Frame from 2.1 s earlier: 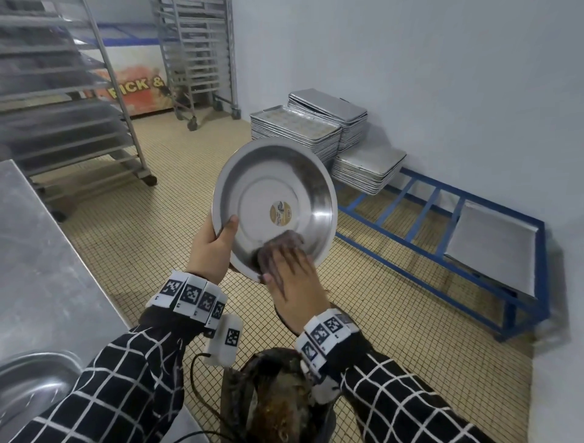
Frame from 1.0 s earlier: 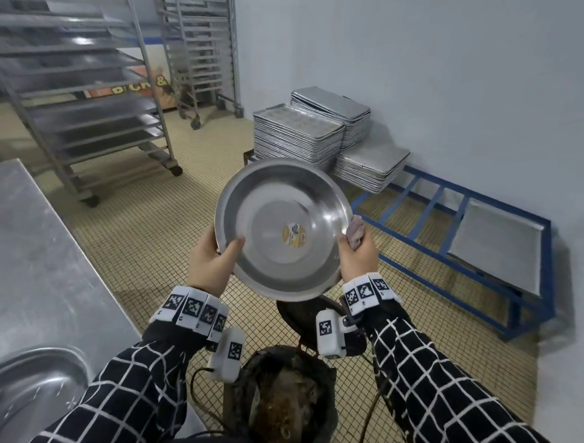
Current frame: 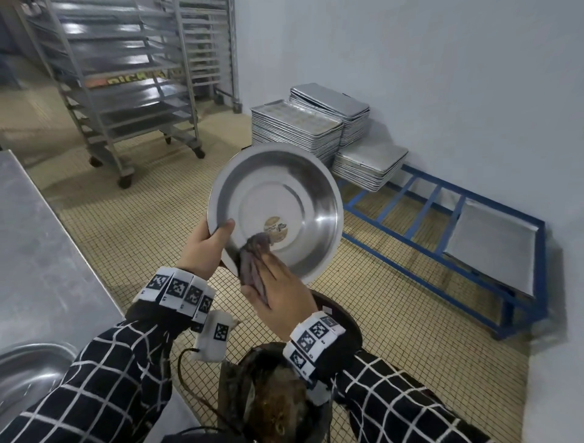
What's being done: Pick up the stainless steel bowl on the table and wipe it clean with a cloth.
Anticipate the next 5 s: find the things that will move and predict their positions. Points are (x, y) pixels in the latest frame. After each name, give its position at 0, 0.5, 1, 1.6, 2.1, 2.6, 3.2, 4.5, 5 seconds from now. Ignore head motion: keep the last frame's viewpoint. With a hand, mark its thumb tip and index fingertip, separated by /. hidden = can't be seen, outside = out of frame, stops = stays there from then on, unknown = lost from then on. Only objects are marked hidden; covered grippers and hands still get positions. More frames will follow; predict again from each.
shallow steel bowl with round sticker: (276, 213) (274, 210) (285, 232) (294, 222) (288, 260) (299, 213) (279, 259) (287, 200) (280, 219)
small grey-purple cloth: (253, 257) (262, 260) (340, 238) (358, 250) (357, 241) (360, 248) (353, 247) (348, 228) (349, 225)
left hand: (231, 219)/(233, 214) (232, 212)/(235, 202) (245, 234)/(248, 224) (247, 229)/(247, 216) (242, 250)/(247, 258) (278, 255)/(278, 251) (227, 250)/(240, 254) (260, 228)/(273, 231) (228, 212)/(250, 214)
right hand: (242, 285)/(252, 254) (247, 283)/(261, 256) (322, 256)/(338, 235) (345, 246)/(351, 252) (346, 247)/(349, 246) (344, 244)/(354, 244) (341, 251)/(343, 252) (331, 228)/(335, 225) (332, 234)/(334, 224)

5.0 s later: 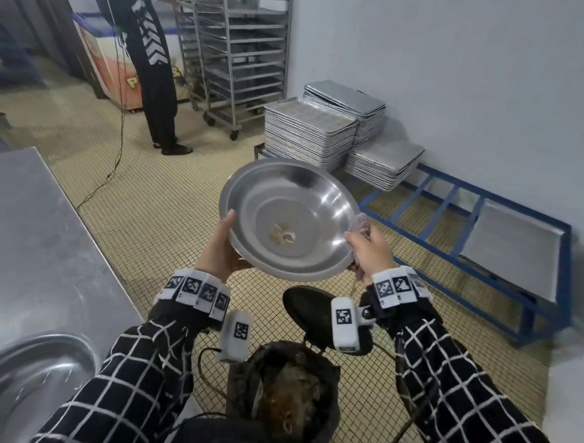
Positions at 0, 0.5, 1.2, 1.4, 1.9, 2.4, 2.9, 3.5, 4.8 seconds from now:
shallow steel bowl with round sticker: (290, 219) (292, 202) (171, 252) (83, 277) outside (8, 298) stops
small grey-purple cloth: (361, 226) (357, 231) (252, 238) (174, 257) (55, 273) (49, 266) (32, 258) outside outside
left hand: (238, 211)/(260, 213) (264, 226)/(276, 230) (75, 278)/(101, 276) outside outside outside outside outside unknown
right hand: (344, 235)/(346, 225) (338, 231)/(341, 226) (239, 250)/(239, 243) (156, 274)/(165, 267) (42, 295)/(59, 282) (33, 285)/(59, 276) (25, 269)/(43, 274) outside outside

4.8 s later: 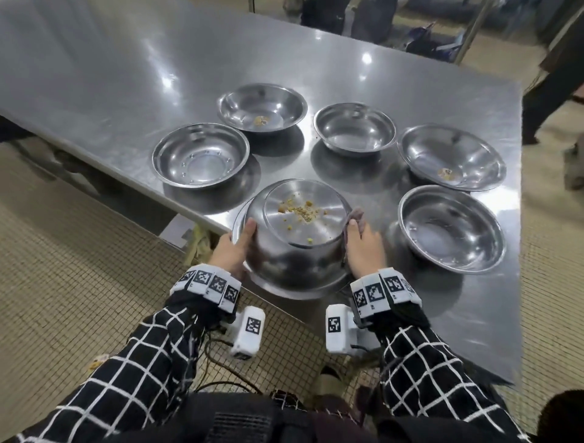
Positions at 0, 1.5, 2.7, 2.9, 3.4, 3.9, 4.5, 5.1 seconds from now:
deep steel bowl with barcode label: (297, 237) outside outside outside outside outside outside outside
small grey-purple cloth: (355, 219) outside outside outside outside outside outside outside
left hand: (254, 213)/(243, 236) outside outside outside outside outside outside outside
right hand: (354, 220)/(355, 222) outside outside outside outside outside outside outside

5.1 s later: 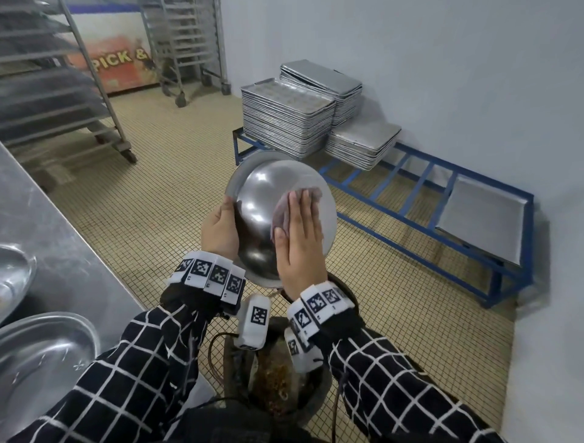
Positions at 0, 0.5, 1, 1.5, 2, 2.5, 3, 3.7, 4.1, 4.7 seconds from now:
deep steel bowl with barcode label: (276, 217) (271, 229) (280, 249) (279, 247) (293, 255) (281, 274) (283, 261) (278, 244) (292, 252) (288, 272)
small grey-purple cloth: (294, 202) (328, 243) (306, 205) (304, 200) (355, 233) (297, 227) (312, 219) (305, 195) (354, 236) (304, 218)
left hand: (228, 193)/(245, 212) (229, 193)/(240, 217) (254, 201)/(263, 219) (268, 200)/(272, 222) (246, 211)/(253, 226) (273, 227)/(270, 239) (263, 211)/(261, 233) (267, 199)/(269, 221) (248, 206)/(253, 225) (279, 226)/(278, 238)
right hand: (281, 226)/(297, 193) (327, 241)/(329, 227) (314, 215)/(311, 205) (298, 215)/(307, 195) (356, 230)/(348, 229) (304, 227)/(304, 224) (313, 231)/(314, 222) (301, 211)/(307, 195) (354, 232)/(349, 229) (307, 219)/(307, 216)

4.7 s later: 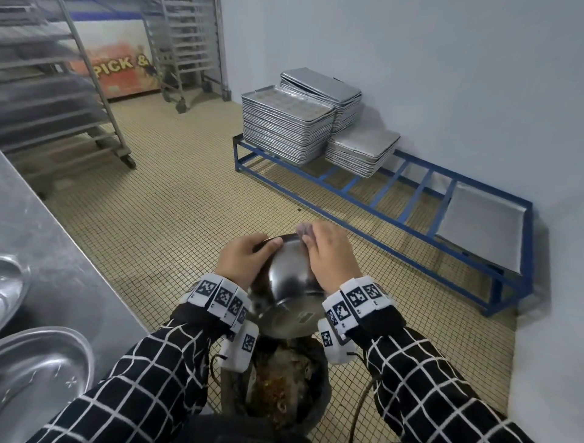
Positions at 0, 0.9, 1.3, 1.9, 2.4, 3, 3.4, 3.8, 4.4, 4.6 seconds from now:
deep steel bowl with barcode label: (287, 286) (286, 258) (284, 257) (284, 274) (282, 289) (286, 271) (282, 262) (287, 267) (294, 274) (291, 288)
small grey-purple cloth: (304, 230) (323, 228) (325, 214) (345, 247) (292, 235) (319, 226) (315, 237) (335, 222) (349, 233) (311, 235)
left hand: (279, 238)/(277, 251) (261, 216)/(265, 238) (265, 215)/(267, 235) (241, 238)/(240, 241) (269, 240)/(272, 248) (269, 220)/(272, 243) (254, 216)/(262, 235) (257, 211)/(267, 235) (251, 228)/(258, 228) (279, 241)/(283, 244)
right hand: (307, 232)/(307, 228) (315, 242)/(325, 221) (328, 225)/(333, 212) (341, 246)/(338, 248) (297, 239)/(302, 239) (316, 242)/(319, 226) (306, 257)/(315, 229) (335, 227)/(328, 227) (347, 236)/(342, 238) (316, 237)/(319, 238)

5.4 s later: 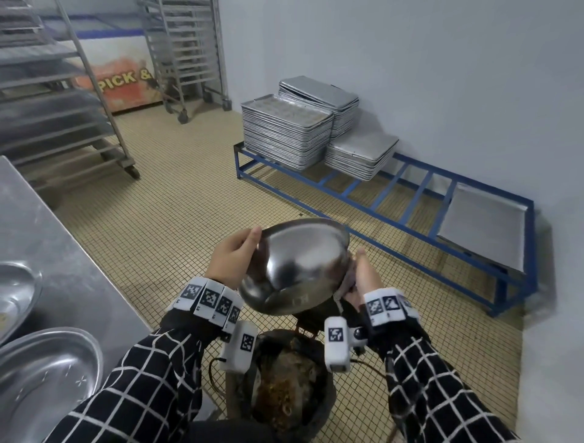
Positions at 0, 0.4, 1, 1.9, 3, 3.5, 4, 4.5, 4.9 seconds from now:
deep steel bowl with barcode label: (295, 266) (292, 226) (291, 215) (310, 217) (305, 174) (304, 174) (298, 195) (294, 216) (287, 185)
small grey-purple cloth: (347, 279) (340, 285) (335, 288) (276, 228) (273, 235) (282, 228) (355, 204) (368, 223) (359, 230)
left hand: (260, 227)/(267, 249) (253, 234)/(231, 201) (248, 238)/(246, 232) (262, 217)/(266, 214) (262, 199)/(259, 192) (257, 194)/(253, 183) (255, 206)/(258, 207) (251, 226)/(240, 216) (263, 239)/(250, 225)
right hand: (359, 243)/(336, 261) (336, 263)/(336, 254) (346, 248)/(342, 260) (287, 240)/(275, 233) (272, 251)/(271, 228) (280, 239)/(278, 219) (342, 219)/(364, 198) (352, 225)/(361, 227) (342, 226)/(345, 231)

